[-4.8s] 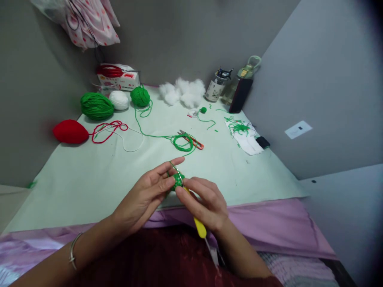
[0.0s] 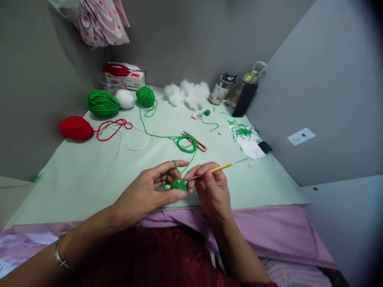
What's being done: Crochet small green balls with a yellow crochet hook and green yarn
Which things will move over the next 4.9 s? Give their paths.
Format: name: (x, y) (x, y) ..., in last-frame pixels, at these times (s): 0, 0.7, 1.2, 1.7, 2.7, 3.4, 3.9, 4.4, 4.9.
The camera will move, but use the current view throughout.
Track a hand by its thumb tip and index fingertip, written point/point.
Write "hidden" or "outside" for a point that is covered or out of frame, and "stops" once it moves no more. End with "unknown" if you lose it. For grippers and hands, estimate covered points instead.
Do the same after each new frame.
yellow crochet hook: (217, 169) (198, 225) (233, 199) (230, 179) (223, 186) (230, 183) (201, 230) (218, 224) (233, 185)
left hand: (188, 194)/(190, 166) (186, 176)/(187, 162) (188, 187)/(185, 159) (181, 183)/(196, 174) (190, 192)/(187, 155) (188, 187)/(186, 154) (185, 184)/(182, 156) (191, 190)/(190, 162) (188, 186)/(185, 158)
right hand: (206, 171)/(198, 175) (186, 197)/(176, 194) (204, 189)/(200, 186) (214, 180)/(209, 180) (199, 181)/(194, 179) (210, 182)/(201, 184) (183, 196)/(175, 190) (191, 201)/(189, 191) (214, 183)/(209, 182)

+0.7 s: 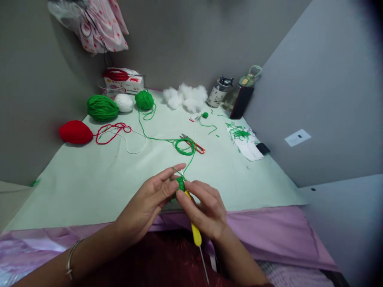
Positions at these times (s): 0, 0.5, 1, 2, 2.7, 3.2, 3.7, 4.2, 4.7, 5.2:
yellow crochet hook: (195, 227) (229, 201) (226, 181) (219, 188) (226, 185) (199, 232) (214, 226) (229, 187) (225, 181) (223, 187)
small green crocheted ball: (181, 184) (173, 183) (172, 192) (179, 187) (176, 185) (174, 186) (178, 188) (177, 184) (175, 190) (179, 187)
left hand: (182, 179)/(184, 165) (185, 190)/(182, 162) (178, 186)/(193, 177) (187, 194)/(184, 158) (185, 190)/(183, 157) (182, 187)/(179, 159) (188, 192)/(187, 165) (185, 188)/(182, 161) (182, 181)/(192, 170) (189, 194)/(187, 162)
right hand: (183, 199)/(174, 197) (201, 192)/(196, 189) (210, 182)/(206, 182) (196, 184)/(191, 182) (207, 185)/(197, 186) (181, 198)/(173, 193) (189, 204)/(186, 194) (211, 185)/(205, 185) (214, 182)/(205, 183) (200, 182)/(194, 181)

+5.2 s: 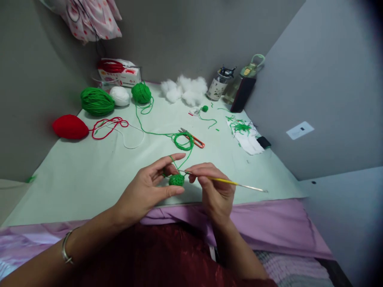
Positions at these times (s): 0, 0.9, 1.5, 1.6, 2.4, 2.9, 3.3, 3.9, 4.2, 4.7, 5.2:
yellow crochet hook: (221, 180) (221, 178) (220, 176) (221, 174) (224, 180) (214, 199) (213, 198) (226, 192) (221, 176) (219, 182) (214, 191)
small green crocheted ball: (177, 181) (182, 183) (176, 178) (175, 176) (174, 179) (176, 181) (175, 177) (170, 177) (168, 179) (181, 185) (176, 185)
left hand: (187, 188)/(185, 156) (182, 179)/(184, 150) (182, 182)/(179, 142) (181, 182)/(179, 143) (181, 182)/(178, 149) (184, 184)/(183, 153) (182, 179)/(177, 150) (174, 173)/(180, 153) (173, 172)/(182, 160) (184, 180)/(188, 161) (181, 184)/(178, 150)
right hand: (198, 176)/(192, 175) (199, 176)/(194, 176) (200, 175)/(195, 174) (202, 174)/(197, 173) (199, 180)/(190, 180) (188, 185)/(178, 183) (188, 185)/(180, 177) (199, 184)/(191, 178) (207, 175)/(201, 175) (197, 174)/(193, 172) (190, 180)/(185, 175)

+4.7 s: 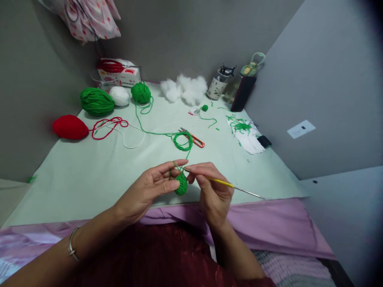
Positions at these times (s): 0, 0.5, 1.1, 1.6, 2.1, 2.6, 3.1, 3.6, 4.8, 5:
yellow crochet hook: (219, 181) (213, 190) (210, 172) (188, 202) (211, 181) (219, 167) (211, 173) (223, 165) (190, 189) (226, 160)
small green crocheted ball: (181, 185) (175, 184) (171, 173) (165, 177) (172, 176) (166, 175) (172, 180) (169, 179) (174, 172) (170, 178)
left hand: (183, 180)/(187, 161) (181, 183)/(177, 150) (173, 165)/(174, 141) (171, 162)/(175, 147) (177, 172)/(181, 149) (174, 163)/(175, 146) (179, 168)/(178, 145) (177, 163)/(177, 147) (180, 160)/(176, 140) (180, 161)/(183, 150)
right hand: (197, 174)/(192, 172) (190, 179)/(184, 175) (186, 166)/(180, 163) (176, 176)/(167, 166) (185, 168)/(175, 166) (194, 166)/(184, 166) (189, 166)/(181, 165) (198, 163)/(188, 163) (181, 168)/(172, 163) (205, 157)/(197, 159)

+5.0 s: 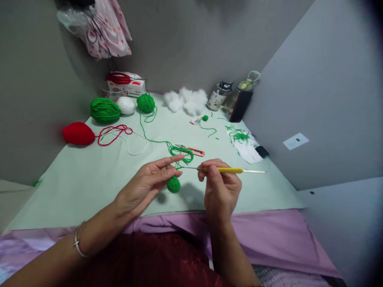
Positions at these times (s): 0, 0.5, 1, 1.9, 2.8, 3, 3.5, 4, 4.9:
yellow crochet hook: (226, 170) (191, 142) outside (165, 103) (166, 109) (165, 109) (194, 145) (216, 131) (193, 145)
small green crocheted ball: (174, 185) (155, 160) (88, 82) (145, 133) (149, 136) (149, 136) (161, 154) (157, 156) (156, 149)
red thread snips: (192, 151) (195, 149) (196, 149) (179, 138) (165, 144) (164, 146) (174, 167) stops
coiled green yarn strand: (181, 155) (183, 155) (190, 149) (193, 148) (200, 150) (198, 151) (185, 150) stops
left hand: (183, 169)/(185, 159) (168, 141)/(164, 147) (86, 43)/(80, 44) (150, 115)/(149, 118) (153, 116)/(153, 124) (151, 116)/(151, 122) (172, 144)/(171, 146) (174, 147)/(166, 153) (172, 154)/(168, 155)
right hand: (207, 166)/(199, 167) (195, 152)/(188, 148) (204, 151)/(200, 154) (185, 138)/(179, 144) (170, 145)/(171, 152) (170, 146)/(172, 155) (178, 139)/(168, 132) (217, 123)/(206, 114) (174, 152)/(172, 156)

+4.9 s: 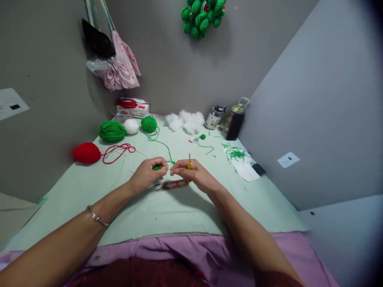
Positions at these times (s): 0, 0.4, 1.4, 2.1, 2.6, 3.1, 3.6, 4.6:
yellow crochet hook: (190, 165) (200, 155) (203, 154) (190, 159) (181, 165) (179, 164) (184, 163) (180, 166)
small green crocheted ball: (157, 168) (165, 163) (167, 164) (169, 163) (170, 163) (169, 162) (172, 164) (173, 166)
left hand: (172, 172)/(167, 173) (169, 163)/(173, 159) (173, 167)/(168, 162) (171, 164)/(173, 159) (171, 163)/(170, 160) (171, 161)/(167, 162) (171, 166)/(170, 167) (174, 168)/(172, 168)
right hand: (173, 172)/(172, 175) (184, 157)/(182, 161) (194, 146)/(187, 146) (180, 156)/(176, 153) (171, 164)/(169, 165) (170, 163)/(168, 163) (169, 169)/(165, 163) (167, 172)/(163, 168)

